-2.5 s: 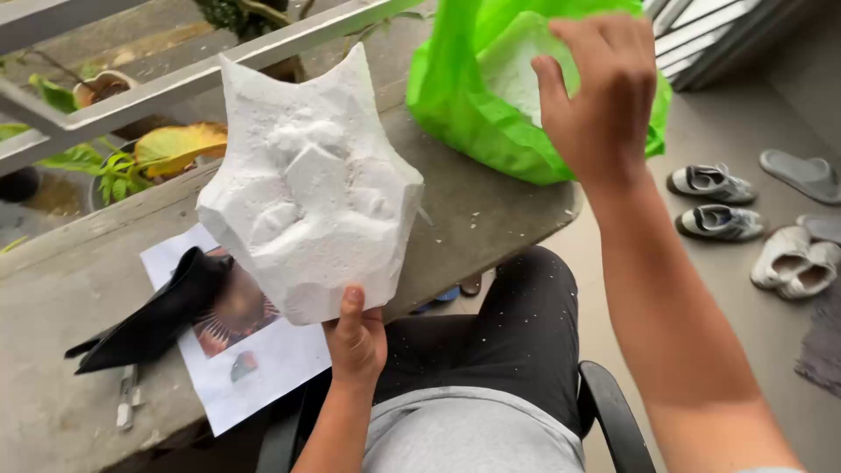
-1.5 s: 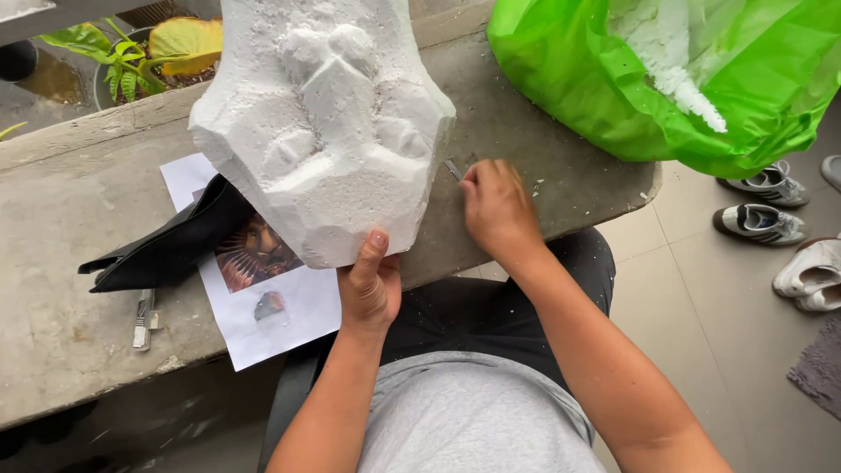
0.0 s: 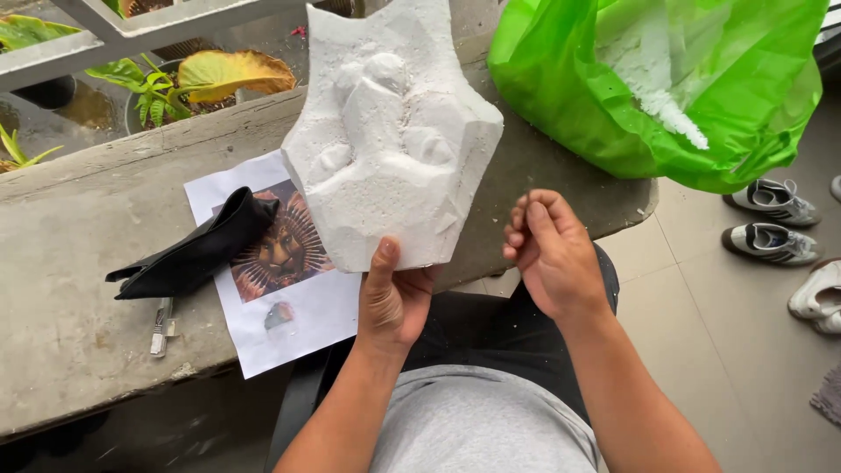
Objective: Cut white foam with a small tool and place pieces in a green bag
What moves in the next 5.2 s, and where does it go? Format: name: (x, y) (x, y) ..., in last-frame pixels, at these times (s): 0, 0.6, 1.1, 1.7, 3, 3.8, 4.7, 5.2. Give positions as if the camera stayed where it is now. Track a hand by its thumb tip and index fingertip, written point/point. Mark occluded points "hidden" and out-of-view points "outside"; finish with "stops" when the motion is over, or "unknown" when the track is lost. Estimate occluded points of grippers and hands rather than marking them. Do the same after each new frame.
white carved foam mask: (384, 138) (399, 137) (398, 141) (406, 140) (420, 136) (427, 138) (434, 134) (373, 115)
thin metal cutter blade: (530, 188) (496, 163) (480, 155) (480, 163) (472, 181) (472, 197) (468, 196) (480, 190)
left hand: (391, 236)/(390, 208) (393, 228)/(400, 208) (402, 231)/(402, 210) (403, 230)/(401, 211) (407, 223)/(410, 205) (402, 211)/(407, 198) (407, 205)/(413, 197) (397, 188)/(389, 184)
right hand: (535, 206)/(524, 206) (502, 189)/(506, 176) (497, 183)/(500, 175) (496, 192)/(500, 180) (492, 208)/(495, 198) (488, 222)/(489, 212) (485, 219)/(488, 209) (497, 209)/(497, 198)

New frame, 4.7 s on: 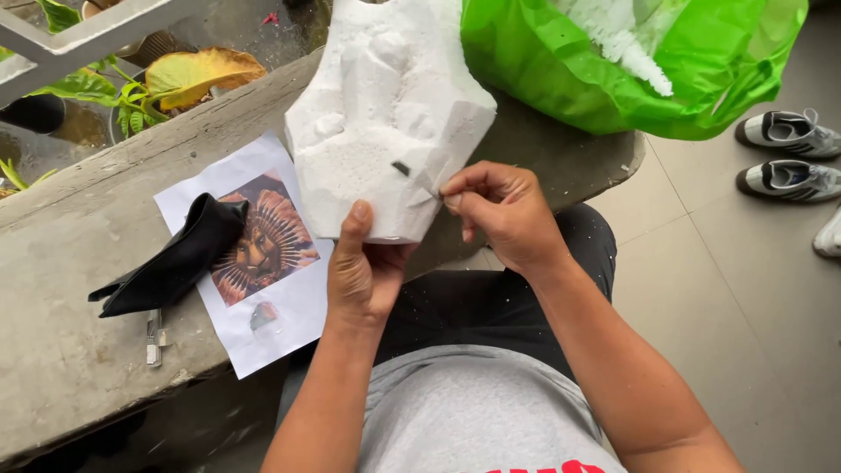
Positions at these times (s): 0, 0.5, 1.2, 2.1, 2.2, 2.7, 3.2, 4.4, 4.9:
white carved foam mask: (381, 118) (311, 107) (303, 147) (308, 146) (309, 146) (279, 100) (363, 121) (262, 154) (385, 194)
thin metal cutter blade: (419, 181) (440, 171) (486, 160) (484, 167) stops
white foam chip: hidden (426, 149) (452, 177) hidden hidden hidden hidden hidden hidden
small white foam sliver: hidden hidden (468, 212) (457, 243) (461, 245) hidden hidden hidden hidden
left hand: (361, 197)/(373, 186) (345, 181)/(345, 176) (373, 246)/(343, 230) (308, 245)/(301, 230) (302, 247)/(296, 232) (183, 197)/(196, 169) (216, 141)/(258, 121) (21, 141)/(78, 126) (201, 110)/(287, 125)
right hand: (447, 202)/(448, 190) (465, 187)/(465, 176) (511, 166)/(504, 159) (482, 263)/(457, 254) (485, 261)/(461, 256) outside (484, 146)/(499, 76) (434, 150)/(436, 107) (469, 207)/(486, 159)

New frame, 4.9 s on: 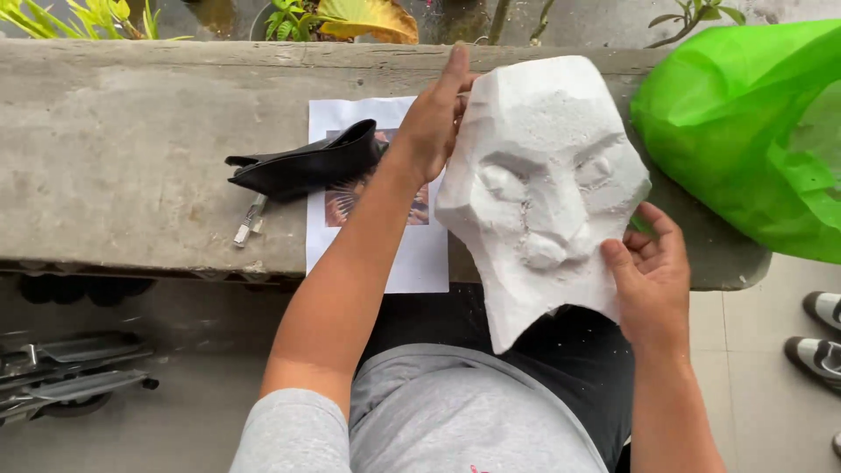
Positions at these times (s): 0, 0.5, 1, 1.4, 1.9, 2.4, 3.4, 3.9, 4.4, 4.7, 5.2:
white carved foam mask: (545, 194) (534, 185) (496, 194) (491, 205) (508, 210) (544, 237) (550, 225) (550, 235) (561, 236) (567, 224) (572, 225)
thin metal cutter blade: (641, 223) (641, 223) (641, 223) (634, 239) (625, 258) (644, 268) (680, 287) (669, 287) (658, 287) (655, 280) (649, 268)
left hand: (465, 47)/(500, 95) (486, 164)/(457, 123) (452, 171)/(434, 129) (454, 177)/(436, 136) (465, 180)/(446, 136) (488, 202)/(471, 167) (503, 185)/(492, 151) (551, 167)/(548, 139) (574, 166)/(574, 137) (603, 242)/(604, 190) (605, 246)/(608, 189)
right hand: (605, 242)/(637, 207) (597, 250)/(653, 214) (663, 247)/(666, 242) (634, 237)/(642, 220) (639, 284)/(644, 267) (629, 280)/(638, 279) (674, 315)/(681, 309) (664, 316)/(663, 305) (647, 309)/(656, 304) (646, 300)/(656, 295) (640, 296)/(645, 290)

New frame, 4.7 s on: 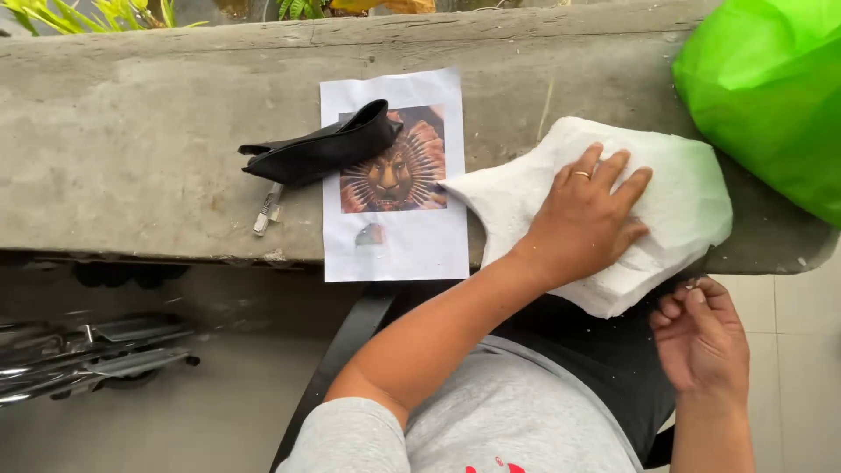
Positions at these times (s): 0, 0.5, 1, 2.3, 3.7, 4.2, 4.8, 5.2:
thin metal cutter blade: (693, 271) (690, 258) (681, 263) (703, 245) (693, 246) (682, 251) (672, 260) (669, 258)
left hand: (638, 230)/(640, 173) (640, 234)/(645, 173) (636, 237)/(648, 173) (638, 232)/(646, 170) (663, 243)/(677, 187) stops
right hand: (686, 291)/(697, 286) (679, 287)/(685, 280) (677, 283)/(683, 278) (689, 270)/(704, 259) (689, 272)/(701, 260) (681, 275)/(691, 264) (677, 278)/(685, 270) (677, 279)/(680, 269)

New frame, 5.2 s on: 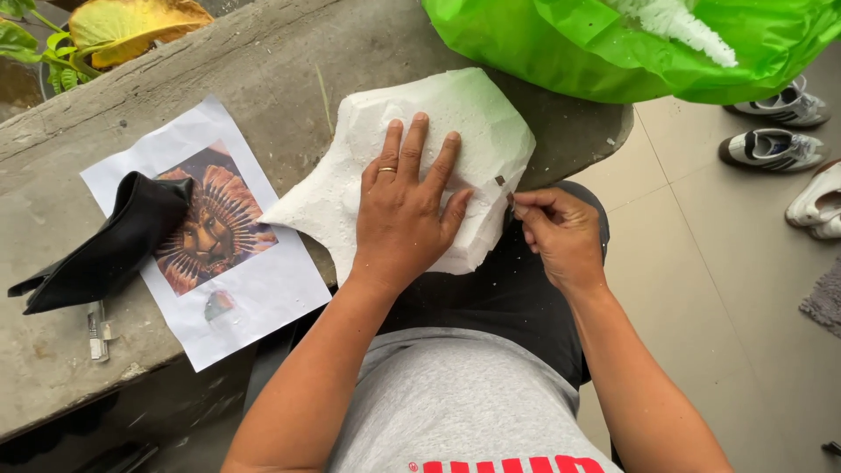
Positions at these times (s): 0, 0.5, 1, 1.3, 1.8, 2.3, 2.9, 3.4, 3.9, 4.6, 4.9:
thin metal cutter blade: (506, 189) (503, 203) (498, 205) (496, 206) (515, 205) (533, 204) (513, 170) (497, 162) (493, 180) (490, 193) (487, 197)
thin white foam shaving: hidden (516, 185) (516, 185) (516, 185) (516, 189) (468, 122) hidden hidden hidden hidden hidden
left hand: (470, 191)/(457, 137) (470, 187)/(456, 133) (461, 184)/(457, 133) (461, 185)/(457, 136) (500, 211)/(507, 179) (488, 134)/(481, 122) outside (429, 142)/(437, 120) stops
right hand: (520, 207)/(517, 197) (516, 213)/(515, 205) (518, 214)/(515, 208) (514, 217)/(512, 211) (513, 220)/(510, 216) (547, 220)/(544, 212) (531, 197)/(531, 188) (517, 192)/(516, 180) (515, 199)/(511, 187) (509, 207)/(507, 198) (507, 211)/(503, 203)

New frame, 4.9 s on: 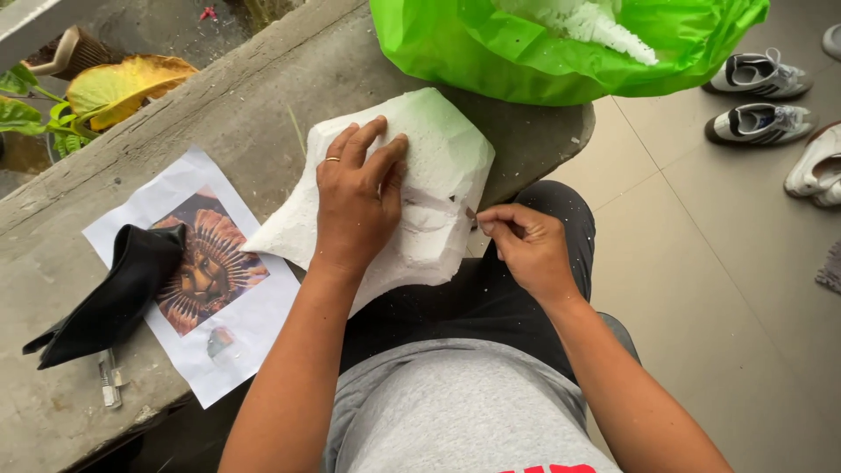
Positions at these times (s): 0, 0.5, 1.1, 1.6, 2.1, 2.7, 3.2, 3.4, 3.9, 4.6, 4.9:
thin metal cutter blade: (464, 209) (460, 215) (456, 221) (457, 234) (446, 235) (440, 243) (436, 248) (442, 250) (457, 254) (665, 40) outside
left hand: (398, 160)/(404, 142) (402, 164)/(407, 145) (403, 163)/(408, 144) (401, 161)/(406, 144) (403, 161)/(404, 162) (402, 162)/(404, 162) (410, 182)/(412, 178) (467, 251)/(446, 240) (443, 241)/(426, 238) outside outside
right hand: (485, 220)/(480, 212) (484, 225)/(480, 219) (482, 232)/(477, 227) (480, 242)/(473, 236) (470, 243)/(467, 238) (470, 251)/(465, 246) (460, 247)/(457, 244) (455, 249)/(454, 245) (467, 252)/(458, 243) (691, 83)/(700, 59) outside

